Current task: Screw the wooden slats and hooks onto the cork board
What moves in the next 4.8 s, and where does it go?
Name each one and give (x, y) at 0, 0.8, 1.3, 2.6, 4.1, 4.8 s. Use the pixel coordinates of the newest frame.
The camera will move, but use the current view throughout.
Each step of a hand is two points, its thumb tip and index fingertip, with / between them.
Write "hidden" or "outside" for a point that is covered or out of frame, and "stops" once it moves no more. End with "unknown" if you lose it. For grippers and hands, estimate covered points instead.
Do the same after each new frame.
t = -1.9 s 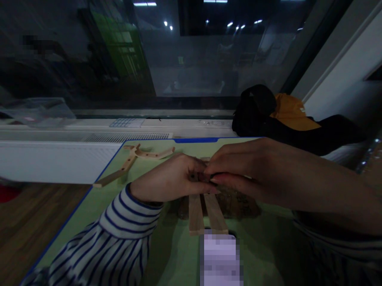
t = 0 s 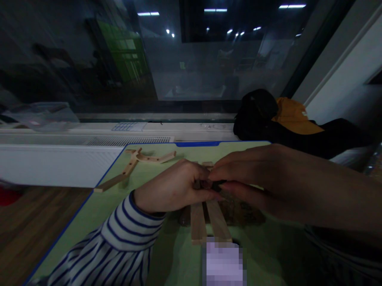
small black screwdriver key: (217, 185) (220, 179) (218, 183) (220, 176) (214, 183) (215, 183)
left hand: (222, 198)/(220, 194) (221, 195)/(213, 190) (218, 196)/(211, 198) (219, 198)/(214, 196) (214, 196)/(213, 200) (216, 199)/(212, 199)
right hand: (225, 191)/(226, 196) (224, 192)/(222, 193) (220, 193)/(210, 191) (221, 189)/(220, 188) (216, 195)/(208, 189) (216, 195)/(211, 192)

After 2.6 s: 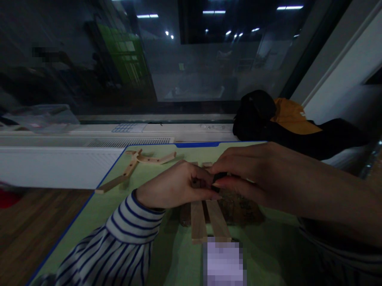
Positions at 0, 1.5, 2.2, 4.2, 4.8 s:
small black screwdriver key: (219, 176) (213, 183) (214, 183) (214, 181) (219, 177)
right hand: (220, 189)/(220, 187) (215, 194)/(208, 188) (215, 194)/(210, 192) (215, 188)/(214, 188) (219, 186)/(218, 185)

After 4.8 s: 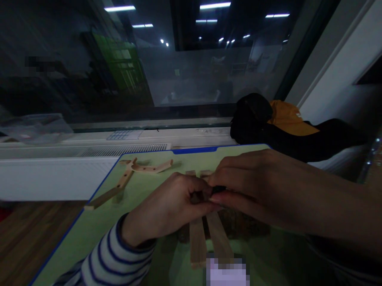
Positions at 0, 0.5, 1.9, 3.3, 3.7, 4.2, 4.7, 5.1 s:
small black screwdriver key: (218, 190) (220, 189) (217, 196) (215, 196) (216, 197) (216, 194) stops
left hand: (217, 205)/(210, 207) (218, 204)/(212, 209) (212, 210)/(211, 215) (214, 208)/(213, 208) (214, 208)/(212, 216) (215, 207)/(211, 210) (215, 207)/(218, 216) (215, 207)/(211, 210)

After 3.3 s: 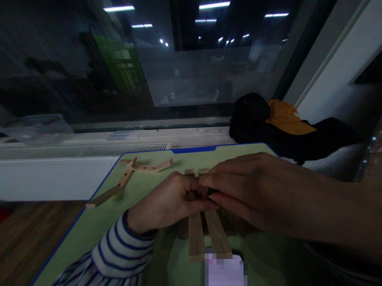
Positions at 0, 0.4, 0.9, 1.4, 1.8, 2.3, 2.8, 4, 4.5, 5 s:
left hand: (212, 205)/(211, 205) (212, 204)/(210, 213) (213, 204)/(209, 207) (212, 204)/(215, 213) (212, 203)/(209, 207) (211, 204)/(213, 216) (213, 207)/(208, 209) (213, 208)/(212, 210) stops
right hand: (216, 199)/(216, 199) (216, 198)/(215, 196) (212, 200)/(212, 195) (216, 199)/(215, 194) (211, 198)/(213, 195) (214, 197)/(210, 194) (213, 204)/(209, 199) (218, 202)/(212, 202) (217, 199)/(216, 197) (218, 199)/(213, 203)

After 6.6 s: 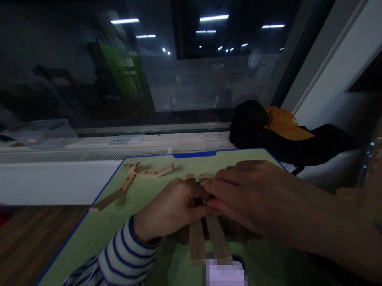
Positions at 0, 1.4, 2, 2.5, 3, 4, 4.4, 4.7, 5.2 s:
right hand: (216, 201)/(213, 201) (216, 206)/(216, 208) (215, 209)/(207, 205) (215, 206)/(204, 192) (214, 208)/(212, 205) (216, 209)/(212, 206) (217, 207)/(211, 209) (215, 207)/(204, 204) (217, 209)/(207, 207)

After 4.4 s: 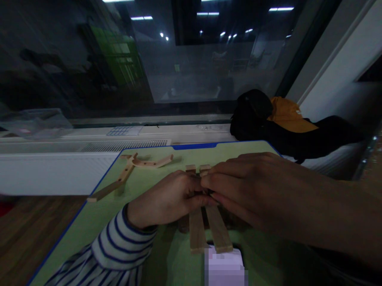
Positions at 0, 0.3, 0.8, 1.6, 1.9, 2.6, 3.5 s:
right hand: (218, 197)/(213, 199) (217, 197)/(205, 195) stops

